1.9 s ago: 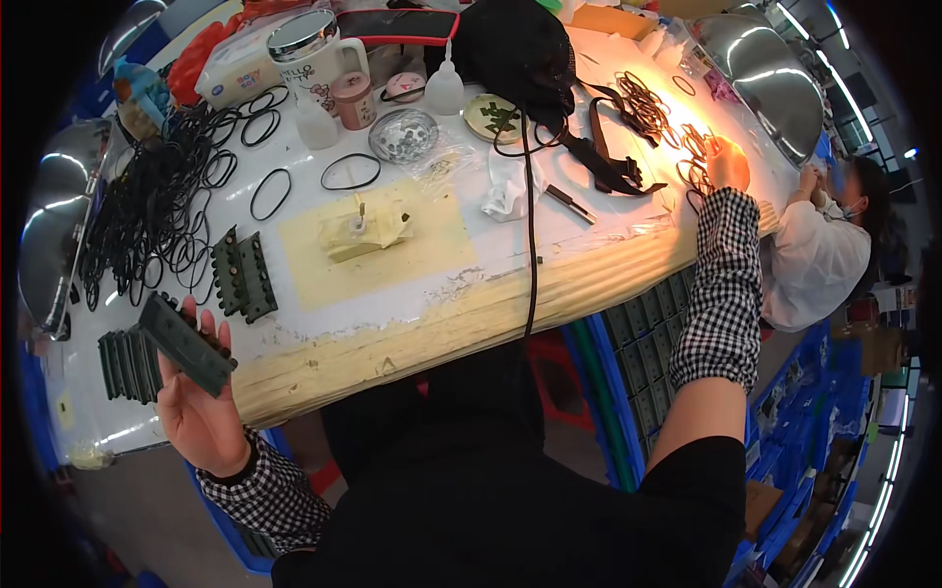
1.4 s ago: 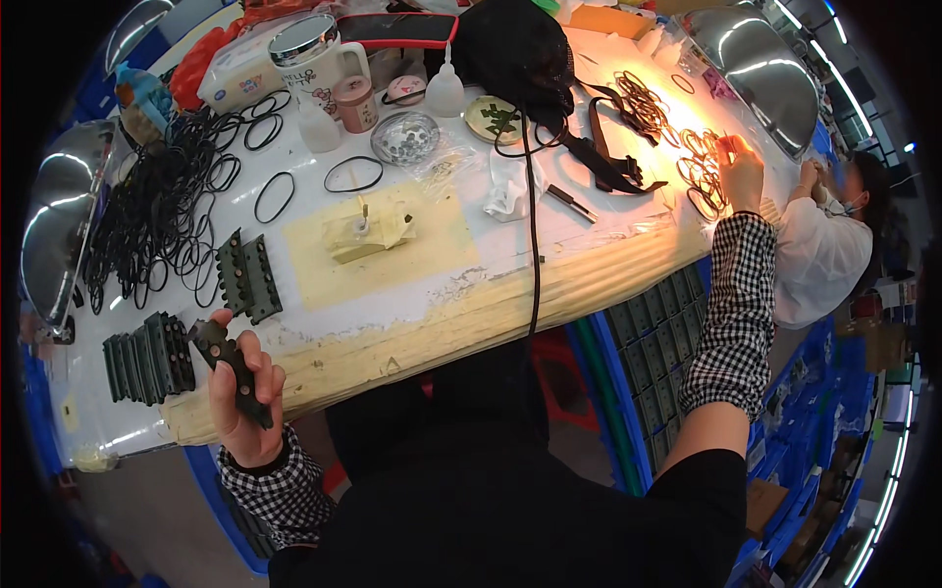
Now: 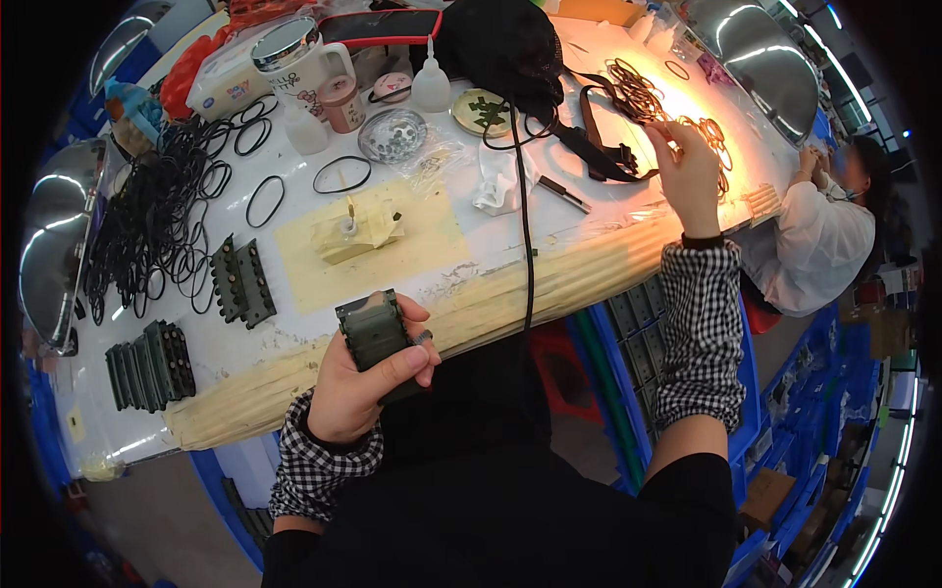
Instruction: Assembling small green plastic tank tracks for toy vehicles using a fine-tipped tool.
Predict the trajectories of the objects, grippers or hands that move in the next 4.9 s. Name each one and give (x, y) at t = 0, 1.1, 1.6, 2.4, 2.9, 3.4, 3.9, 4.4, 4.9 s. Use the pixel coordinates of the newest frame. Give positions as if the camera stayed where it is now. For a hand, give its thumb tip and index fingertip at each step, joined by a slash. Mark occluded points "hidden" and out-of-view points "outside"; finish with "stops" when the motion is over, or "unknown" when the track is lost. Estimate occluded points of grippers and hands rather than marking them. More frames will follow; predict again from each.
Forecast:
green toy tank chassis: (377, 335) (306, 350) (312, 354) (320, 361) (326, 363) (332, 365) (306, 356) stops
black rubber track loop: hidden (374, 327) (385, 329) (383, 331) (375, 347) (383, 344) (366, 326) (377, 334) (374, 329)
metal tweezers: hidden (458, 300) (471, 291) (451, 277) (452, 328) (456, 312) (459, 291) (451, 290) (451, 278)
left hand: (421, 356)/(420, 316) (312, 334)/(322, 297) unknown
right hand: (652, 131)/(654, 124) (401, 317)/(388, 307) (397, 312)/(385, 309) (401, 276)/(365, 321) (397, 329)/(357, 295) (398, 309)/(379, 297) (414, 312)/(393, 307) (386, 309)/(382, 321) (396, 293)/(385, 313)

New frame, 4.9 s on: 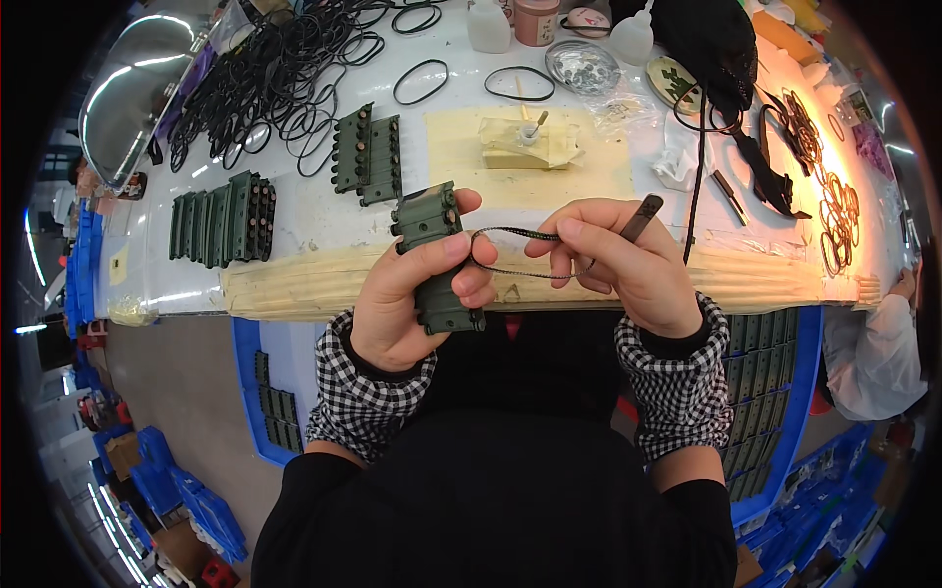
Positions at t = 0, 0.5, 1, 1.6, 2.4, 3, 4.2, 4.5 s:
green toy tank chassis: (439, 257) (449, 265) (451, 250) (470, 246) (484, 267) (496, 276) (495, 267) (488, 262)
black rubber track loop: (525, 251) (546, 266) (532, 221) (539, 233) (554, 298) (515, 277) (482, 260) (477, 238)
metal tweezers: (630, 231) (651, 228) (620, 280) (602, 325) (651, 309) (610, 251) (606, 278) (592, 291)
left hand: (451, 240)/(469, 196) (482, 262)/(490, 206) (502, 244)/(489, 201) (520, 244)/(504, 200) (499, 241)/(524, 227) (494, 253)/(515, 232) (485, 239)/(506, 220) (463, 228)/(498, 220)
right hand: (566, 223)/(540, 239) (575, 221)/(550, 230) (554, 251)/(555, 240) (545, 259)/(536, 240) (568, 257)/(566, 236) (543, 238)/(544, 240) (534, 249)/(527, 221) (529, 256)/(518, 228)

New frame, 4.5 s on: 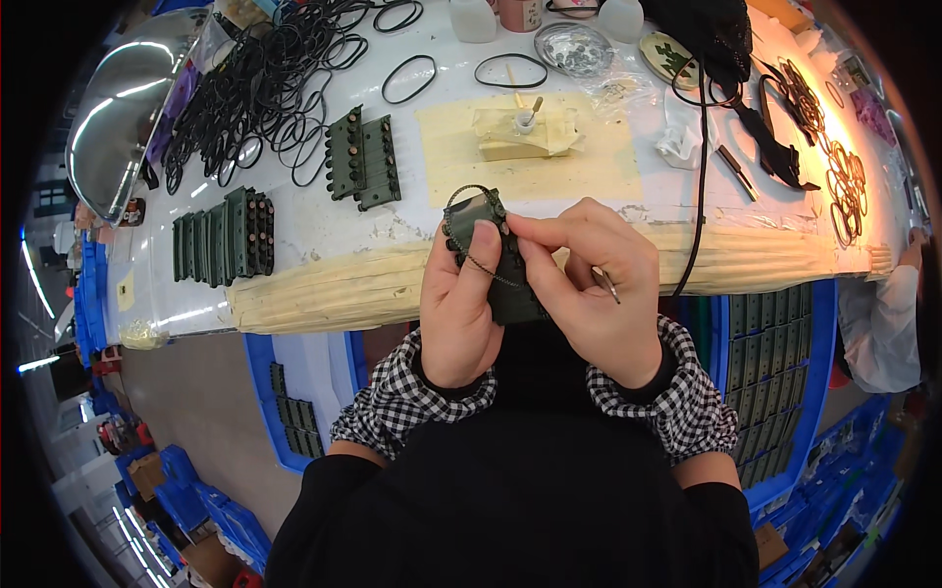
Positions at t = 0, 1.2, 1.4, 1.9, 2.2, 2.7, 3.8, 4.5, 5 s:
green toy tank chassis: (493, 259) (491, 271) (478, 256) (484, 259) (487, 264) (487, 264) (499, 253) (484, 255) (465, 266)
black rubber track loop: (480, 235) (480, 254) (482, 249) (490, 256) (481, 255) (480, 258) (534, 264) (524, 253) (500, 276)
metal tweezers: (603, 282) (591, 351) (596, 336) (597, 337) (603, 338) (613, 342) (605, 294) (568, 344) (529, 384)
left hand: (465, 227)/(500, 215) (467, 241)/(508, 219) (480, 240)/(500, 209) (483, 250)/(508, 216) (472, 244)/(509, 217) (472, 246)/(510, 215) (520, 252)/(523, 210) (506, 253)/(518, 233) (475, 265)/(504, 252)
right hand: (535, 250)/(522, 222) (540, 279)/(527, 248) (535, 273)/(529, 252) (538, 262)/(531, 234) (537, 273)/(527, 240) (540, 275)/(531, 246) (536, 268)/(549, 282) (520, 279)/(530, 283) (497, 302)/(514, 304)

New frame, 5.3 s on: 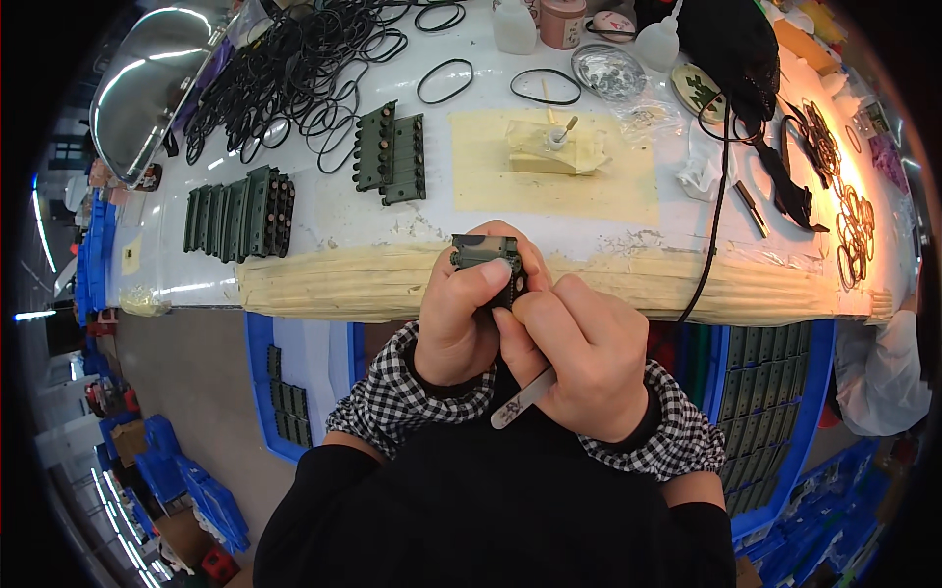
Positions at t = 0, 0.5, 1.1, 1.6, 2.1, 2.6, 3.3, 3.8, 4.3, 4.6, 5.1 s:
green toy tank chassis: (489, 269) (482, 266) (485, 266) (496, 260) (492, 261) (488, 266) (485, 268) (489, 260) (504, 255) (508, 260) (504, 264)
black rubber track loop: (518, 281) (495, 277) (501, 270) (512, 264) (508, 264) (505, 263) (507, 269) (505, 262) (535, 243) (535, 247) (533, 259)
metal tweezers: (527, 395) (582, 418) (590, 390) (597, 402) (617, 382) (623, 318) (605, 349) (616, 363) (630, 314) (638, 293) (627, 331)
left hand: (489, 269)/(524, 267) (433, 220)/(478, 230) (439, 209)/(482, 216) (457, 203)/(491, 209) (449, 204)/(484, 211) (450, 211)/(488, 218) (451, 231)/(496, 241) (445, 216)/(491, 222) (495, 224)/(520, 200) (500, 229)/(530, 208) (502, 235)/(530, 221)
right hand: (504, 316)/(525, 313) (534, 342)/(538, 324) (552, 333)/(557, 318) (552, 337)/(560, 323) (541, 333)/(561, 318) (537, 333)/(545, 317) (552, 299)/(557, 294) (546, 304)/(549, 269) (560, 289)/(569, 279) (565, 289)/(567, 286) (564, 313)/(563, 299)

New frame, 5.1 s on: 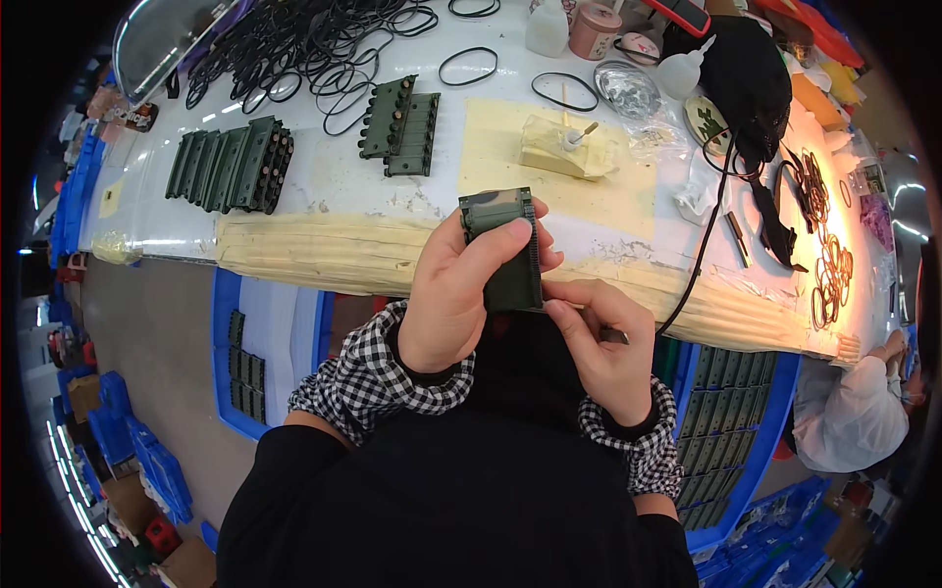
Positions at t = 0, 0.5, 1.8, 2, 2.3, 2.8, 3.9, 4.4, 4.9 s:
green toy tank chassis: (503, 250) (503, 257) (519, 267) (520, 263) (517, 268) (510, 269) (513, 263) (510, 259) (518, 291)
black rubber track loop: (533, 250) (534, 259) (547, 278) (551, 268) (550, 271) (546, 267) (548, 263) (540, 262) (529, 293)
metal tweezers: (611, 334) (647, 333) (646, 307) (647, 289) (646, 274) (616, 292) (639, 276) (635, 280) (634, 293)
left hand: (507, 221)/(534, 213) (517, 239)/(536, 227) (543, 259)/(556, 259) (547, 266)/(556, 257) (542, 275)/(547, 261) (535, 277)/(534, 262) (534, 277)/(534, 258) (534, 255)/(546, 254) (485, 231)/(538, 260)
right hand: (552, 309)/(552, 295) (576, 276)/(577, 265) (564, 270)/(564, 253) (561, 266)/(559, 253) (560, 264)/(556, 258) (535, 291)/(547, 258) (558, 268)/(555, 258) (552, 263)/(553, 251) (558, 258)/(540, 247)

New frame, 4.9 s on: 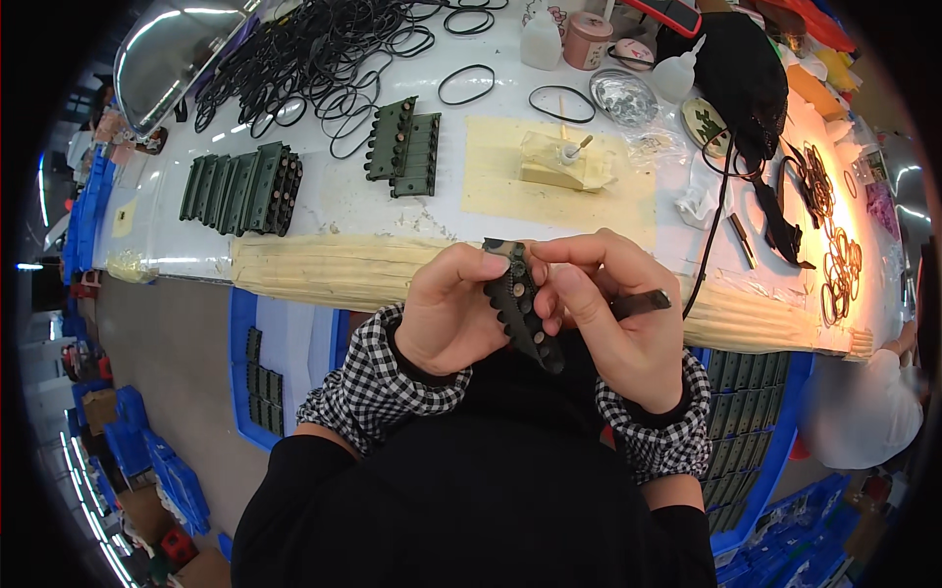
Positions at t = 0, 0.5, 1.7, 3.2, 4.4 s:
green toy tank chassis: (521, 306) (523, 304) (504, 273) (516, 256) (489, 219)
black rubber track loop: (531, 307) (532, 307) (508, 275) (522, 257) (522, 220)
metal tweezers: (633, 304) (633, 302) (674, 234) (617, 196) (651, 209)
fine-tipped glue applicator: (583, 144) (583, 144) (583, 144) (546, 176) (588, 144)
left hand: (487, 249)/(540, 275) (496, 254)/(549, 277) (463, 219)/(506, 244) (488, 204)/(528, 228) (505, 238)/(510, 219)
right hand: (557, 273)/(540, 263) (556, 275)/(541, 258) (625, 198)/(629, 175) (583, 159)/(571, 168) (610, 149)/(623, 144)

